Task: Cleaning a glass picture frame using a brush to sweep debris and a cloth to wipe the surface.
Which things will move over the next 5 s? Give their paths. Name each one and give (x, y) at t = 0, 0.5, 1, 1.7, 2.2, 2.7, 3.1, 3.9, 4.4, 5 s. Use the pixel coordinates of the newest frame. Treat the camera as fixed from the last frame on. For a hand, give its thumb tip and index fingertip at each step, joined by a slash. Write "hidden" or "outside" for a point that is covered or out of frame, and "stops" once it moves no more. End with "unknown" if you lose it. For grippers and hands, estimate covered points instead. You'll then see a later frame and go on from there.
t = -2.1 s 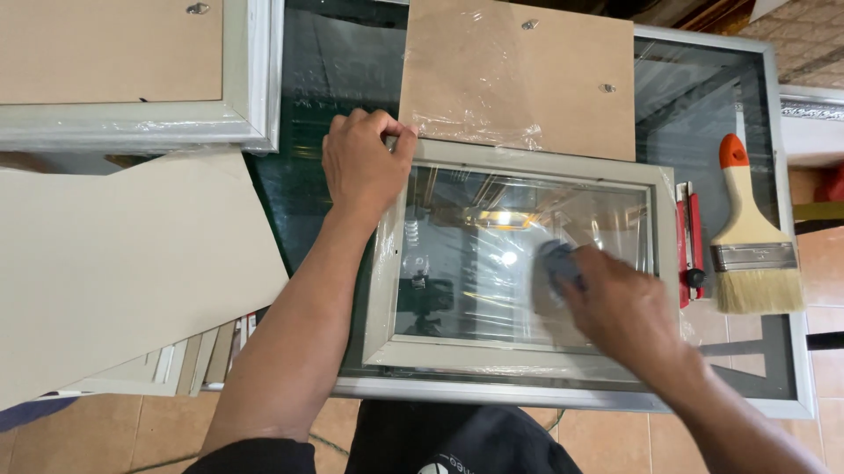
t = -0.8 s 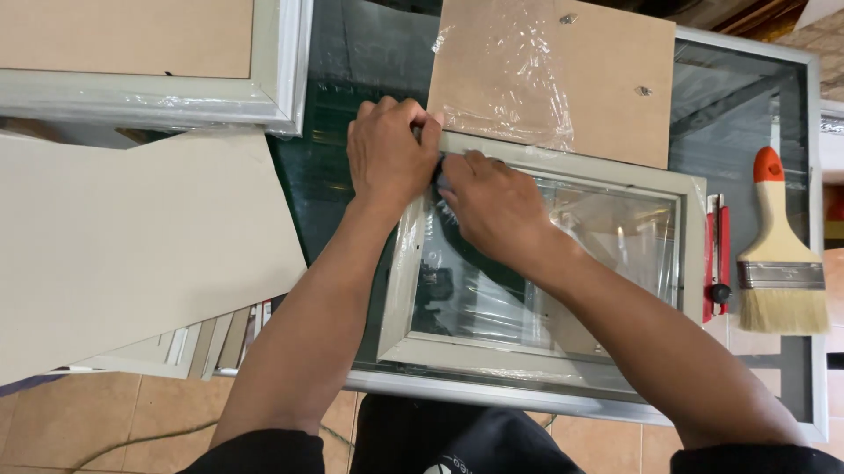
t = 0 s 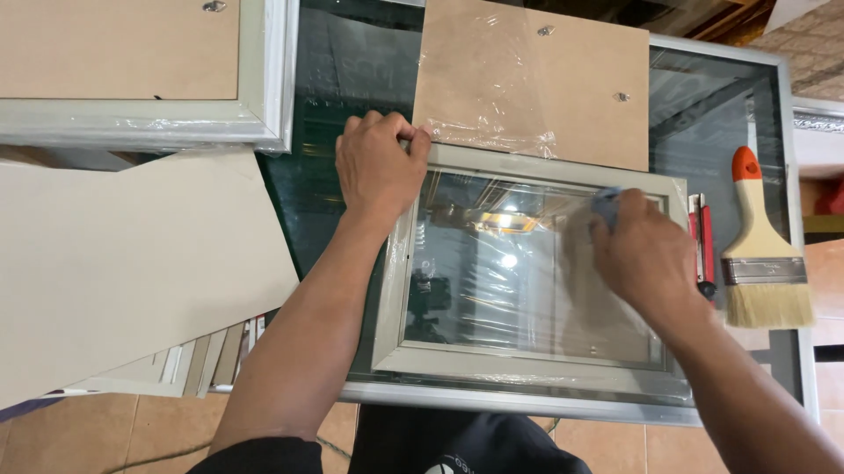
blue-grey cleaning cloth: (607, 208) (439, 214) (616, 243) (424, 309) (441, 252) (489, 205) (493, 248) (536, 230) (568, 196) (594, 198)
left hand: (423, 131)/(409, 149) (425, 128)/(409, 146) (427, 133)/(415, 148) (421, 120)/(412, 144) (445, 144)/(417, 147) (444, 143)/(416, 146) (443, 142)/(415, 144) (441, 142)/(414, 143) (440, 141)/(414, 144) (448, 135)/(412, 146)
right hand: (601, 222)/(630, 210) (446, 223)/(453, 216) (614, 260)/(625, 235) (436, 323)/(424, 315) (443, 265)/(445, 254) (485, 218)/(492, 194) (502, 259)/(504, 239) (540, 243)/(543, 221) (570, 208)/(571, 185) (603, 209)/(604, 194)

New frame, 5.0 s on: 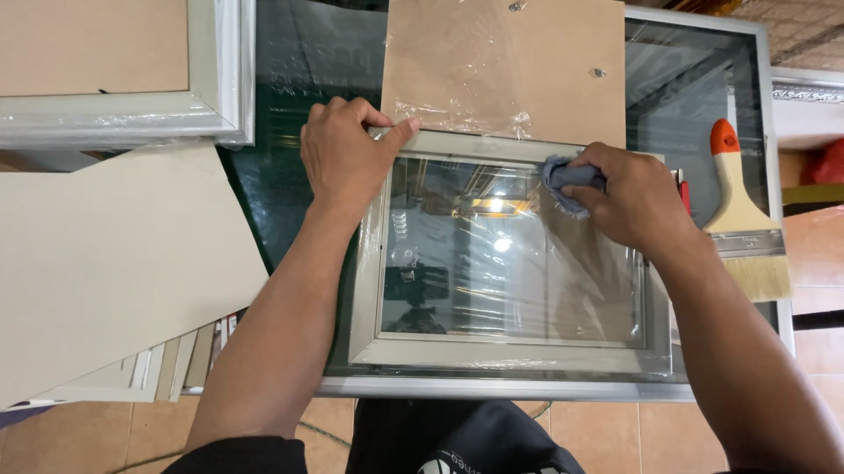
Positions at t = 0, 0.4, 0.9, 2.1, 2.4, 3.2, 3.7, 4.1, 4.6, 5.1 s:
blue-grey cleaning cloth: (568, 183) (573, 297) (591, 316) (429, 180) (613, 196) (417, 304) (605, 312) (432, 267) (603, 272) (399, 242)
left hand: (417, 125)/(381, 138) (416, 125)/(382, 138) (419, 124)/(383, 139) (399, 125)/(382, 133) (410, 121)/(383, 139) (403, 119)/(380, 136) (401, 119)/(378, 139) (404, 123)/(384, 131) stops
right hand: (578, 194)/(579, 179) (599, 312)/(576, 285) (609, 339)/(606, 313) (448, 188)/(443, 179) (627, 213)/(620, 190) (442, 331)/(419, 310) (626, 335)/(611, 321) (441, 277)/(426, 273) (612, 291)/(605, 280) (415, 249)/(401, 251)

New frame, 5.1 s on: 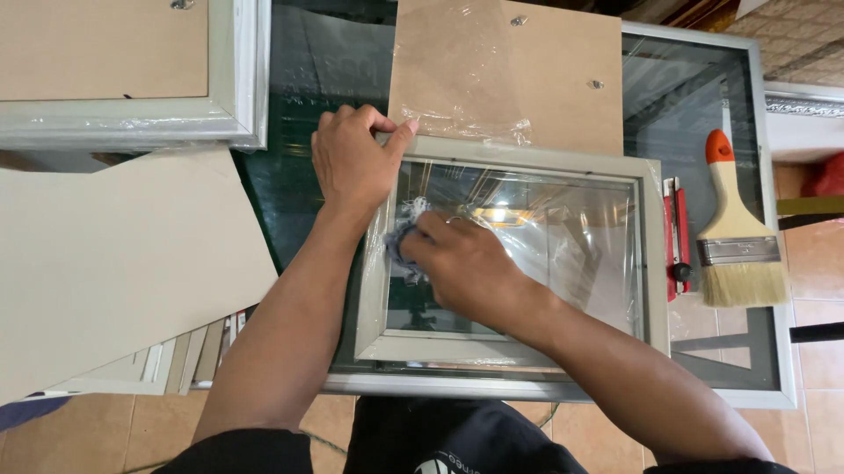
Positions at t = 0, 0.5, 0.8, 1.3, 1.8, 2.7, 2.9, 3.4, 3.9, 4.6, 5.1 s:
blue-grey cleaning cloth: (406, 242) (574, 240) (417, 231) (582, 239) (429, 218) (410, 206) (474, 197) (623, 204) (620, 204) (431, 187) (414, 284)
left hand: (413, 130)/(392, 137) (412, 129)/(389, 146) (411, 130)/(390, 138) (411, 131)/(393, 138) (415, 129)/(395, 136) (414, 132)/(392, 140) (413, 131)/(393, 139) (414, 126)/(393, 142) (416, 127)/(392, 143) (405, 127)/(390, 138) (399, 116)/(390, 140)
right hand: (422, 249)/(408, 251) (582, 258)/(572, 242) (431, 245)/(416, 236) (588, 260)/(581, 247) (435, 233)/(429, 223) (421, 224)/(411, 204) (487, 213)/(479, 194) (631, 220)/(627, 197) (626, 221)/(622, 198) (446, 196)/(434, 183) (426, 307)/(412, 303)

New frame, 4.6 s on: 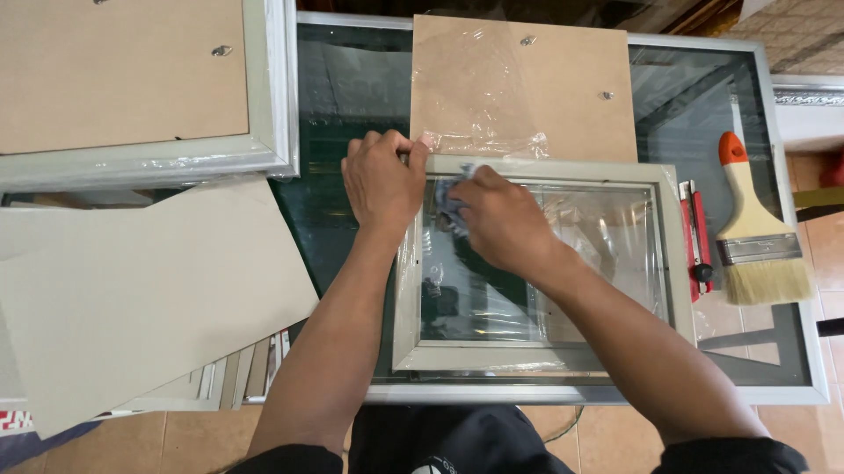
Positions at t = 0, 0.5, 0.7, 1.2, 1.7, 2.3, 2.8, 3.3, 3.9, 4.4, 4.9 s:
blue-grey cleaning cloth: (452, 203) (442, 297) (522, 288) (434, 243) (630, 216) (486, 205) (563, 219) (555, 247) (432, 248) (610, 264) (517, 283)
right hand: (467, 211)/(455, 199) (456, 319)/(441, 316) (542, 307)/(522, 297) (445, 257)/(434, 240) (638, 233)/(639, 208) (500, 219)/(484, 199) (567, 235)/(564, 211) (559, 269)/(554, 247) (439, 261)/(431, 246) (613, 283)/(612, 256) (530, 298)/(518, 286)

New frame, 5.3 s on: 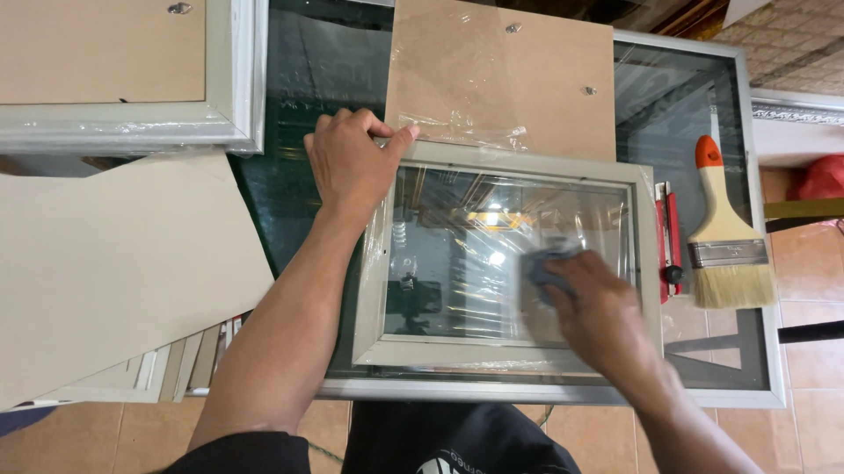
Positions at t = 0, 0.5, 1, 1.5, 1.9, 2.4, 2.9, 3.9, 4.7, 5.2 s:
blue-grey cleaning cloth: (546, 273) (530, 299) (445, 295) (401, 199) (477, 192) (612, 210) (573, 307) (407, 235) (412, 179) (601, 224)
left hand: (412, 132)/(392, 141) (416, 131)/(393, 142) (412, 131)/(390, 140) (397, 123)/(381, 141) (399, 130)/(387, 142) (401, 126)/(387, 146) (398, 124)/(384, 144) (401, 128)/(388, 141) (400, 130)/(385, 141) (412, 132)/(391, 141)
right hand: (548, 286)/(541, 267) (548, 315)/(529, 308) (450, 305)/(431, 304) (415, 219)/(409, 210) (490, 209)/(483, 187) (624, 232)/(619, 207) (584, 320)/(576, 296) (431, 251)/(409, 238) (421, 205)/(404, 182) (605, 246)/(612, 218)

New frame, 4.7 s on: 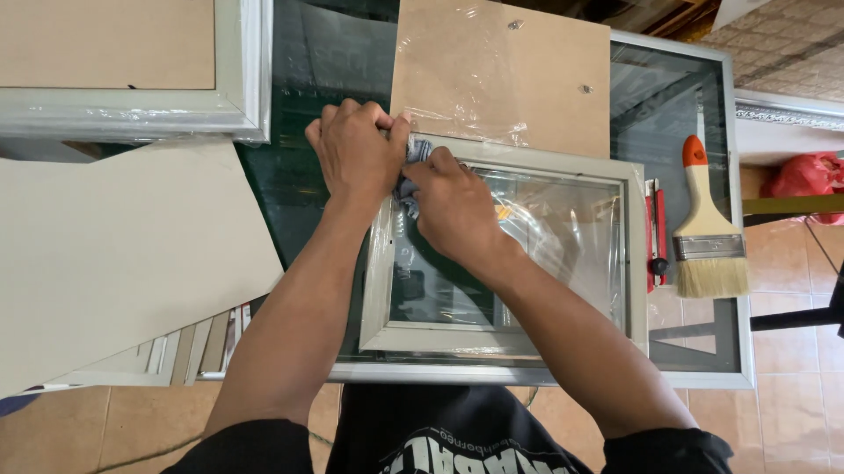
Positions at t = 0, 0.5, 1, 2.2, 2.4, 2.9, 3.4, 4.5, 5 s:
blue-grey cleaning cloth: (415, 171) (594, 218) (578, 255) (564, 215) (455, 272) (475, 206) (593, 235) (600, 270) (454, 276)
left hand: (404, 122)/(389, 132) (416, 125)/(395, 133) stops
right hand: (424, 197)/(408, 174) (597, 240)/(605, 213) (586, 270)/(586, 246) (570, 229)/(570, 206) (466, 290)/(452, 276) (486, 216)/(479, 199) (602, 253)/(605, 226) (609, 290)/(604, 261) (471, 286)/(451, 278)

